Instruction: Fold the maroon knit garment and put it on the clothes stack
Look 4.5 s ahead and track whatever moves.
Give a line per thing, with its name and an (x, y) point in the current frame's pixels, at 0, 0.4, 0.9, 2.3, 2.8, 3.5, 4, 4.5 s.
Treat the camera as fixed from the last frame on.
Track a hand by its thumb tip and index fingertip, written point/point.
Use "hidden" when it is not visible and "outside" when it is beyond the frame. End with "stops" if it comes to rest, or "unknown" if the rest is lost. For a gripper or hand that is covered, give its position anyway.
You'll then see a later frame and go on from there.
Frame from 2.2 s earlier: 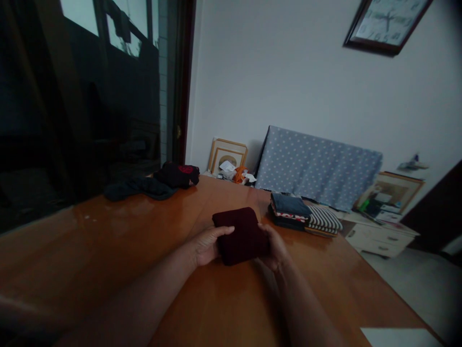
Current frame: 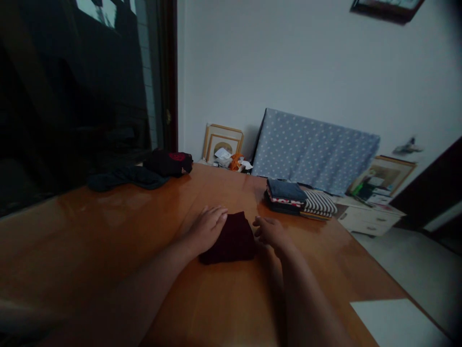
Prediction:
left hand: (226, 216)/(230, 211) (236, 236)/(238, 219) (235, 231)/(236, 218) (237, 239)/(238, 224) (234, 255)/(247, 240) (231, 259)/(245, 241) (210, 271)/(223, 240) (223, 261)/(226, 238)
right hand: (255, 219)/(254, 226) (246, 226)/(245, 228) (256, 224)/(258, 226) (255, 227)/(255, 230) (249, 217)/(249, 225) (250, 217)/(245, 209) (241, 234)/(238, 220) (241, 234)/(237, 220)

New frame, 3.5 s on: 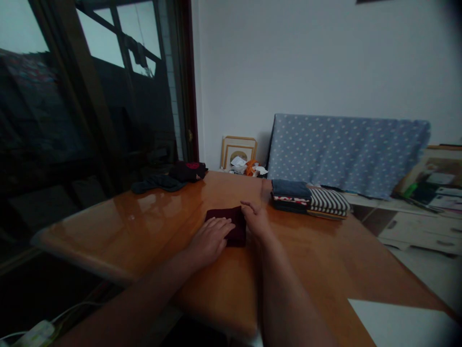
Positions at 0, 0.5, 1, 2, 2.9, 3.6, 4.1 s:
left hand: (222, 241)/(236, 229) (204, 249)/(215, 226) (215, 243)/(219, 224) (211, 238)/(213, 222) (234, 221)/(234, 210) (237, 231)/(237, 216) (237, 231)/(237, 216)
right hand: (242, 209)/(240, 203) (235, 223)/(236, 213) (235, 224)/(235, 214) (236, 224)/(237, 214) (235, 225)/(235, 213) (243, 209)/(242, 205) (235, 216)/(236, 213)

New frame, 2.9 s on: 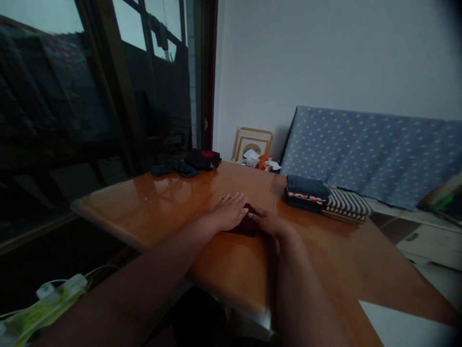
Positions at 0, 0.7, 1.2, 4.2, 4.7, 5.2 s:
maroon knit garment: (245, 221) (245, 218) (244, 220) (236, 218) (237, 216) (240, 209)
left hand: (248, 210)/(248, 200) (250, 220)/(250, 207) (250, 220)/(250, 207) (232, 211)/(233, 204) (231, 210)/(233, 203) (224, 192)/(230, 199)
right hand: (248, 215)/(249, 204) (258, 200)/(255, 196) (249, 206)/(249, 203) (244, 213)/(247, 219) (244, 208)/(246, 208) (254, 201)/(251, 202)

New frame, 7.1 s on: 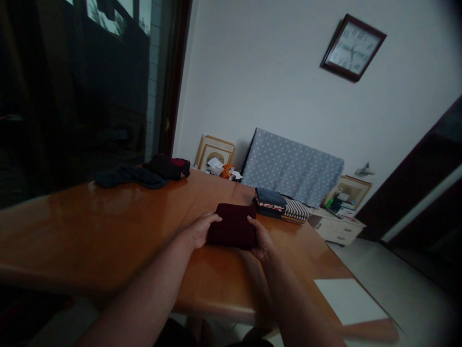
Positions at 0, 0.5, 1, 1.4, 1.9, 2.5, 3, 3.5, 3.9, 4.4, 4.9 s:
maroon knit garment: (233, 227) (223, 210) (216, 212) (218, 213) (223, 218) (218, 211) (222, 210) (219, 210) (225, 211) stops
left hand: (224, 220)/(227, 217) (222, 204)/(230, 200) (210, 200)/(222, 201) (212, 201)/(227, 206) (218, 208)/(228, 210) (218, 205)/(224, 208) unknown
right hand: (247, 218)/(240, 215) (221, 213)/(230, 197) (231, 205)/(230, 197) (213, 218)/(220, 210) (225, 209)/(224, 207) (218, 218)/(211, 215) (207, 232)/(206, 217) (227, 245)/(222, 236) (238, 221)/(243, 214) (242, 221)/(239, 216) (243, 223)/(239, 217)

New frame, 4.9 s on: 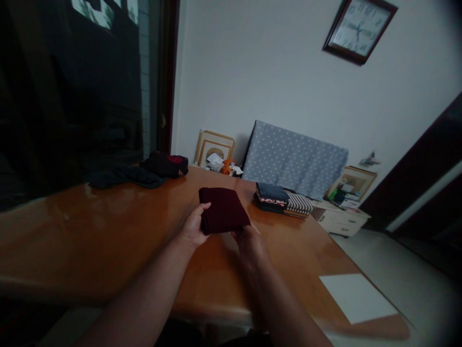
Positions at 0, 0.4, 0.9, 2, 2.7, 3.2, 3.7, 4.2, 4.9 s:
maroon knit garment: (223, 210) (223, 212) (224, 212) (231, 225) (235, 234) (234, 214) (247, 227) (238, 221) (249, 242)
left hand: (212, 205)/(220, 201) (214, 206)/(223, 204) (214, 206)/(222, 204) (220, 217)/(230, 210) (225, 222)/(234, 210) (232, 223)/(234, 203) (239, 236)/(248, 216) (231, 213)/(237, 216) (239, 230)/(244, 232)
right hand: (242, 222)/(239, 215) (244, 219)/(239, 220) (242, 220)/(238, 221) (260, 224)/(248, 218) (262, 222)/(259, 213) (255, 214)/(240, 223) (265, 221)/(247, 230) (274, 227)/(255, 233) (267, 241)/(261, 238)

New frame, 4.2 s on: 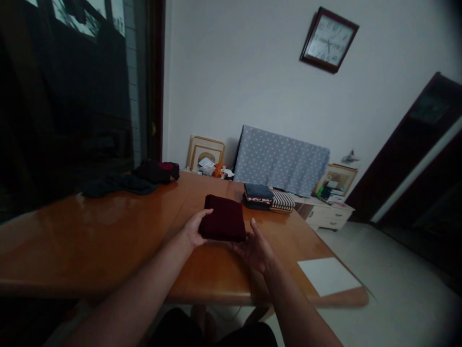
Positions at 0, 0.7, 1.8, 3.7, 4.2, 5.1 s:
maroon knit garment: (223, 219) (232, 235) (284, 202) (284, 191) (280, 194) (281, 194)
left hand: (216, 212)/(222, 214) (222, 225)/(229, 227) (280, 201)/(278, 197) (276, 180)/(274, 181) (267, 189)/(266, 188) (275, 187)/(272, 187)
right hand: (253, 221)/(238, 228) (248, 233)/(244, 232) (296, 209)/(293, 205) (293, 187)/(292, 186) (276, 190)/(272, 187) (276, 188)/(272, 186)

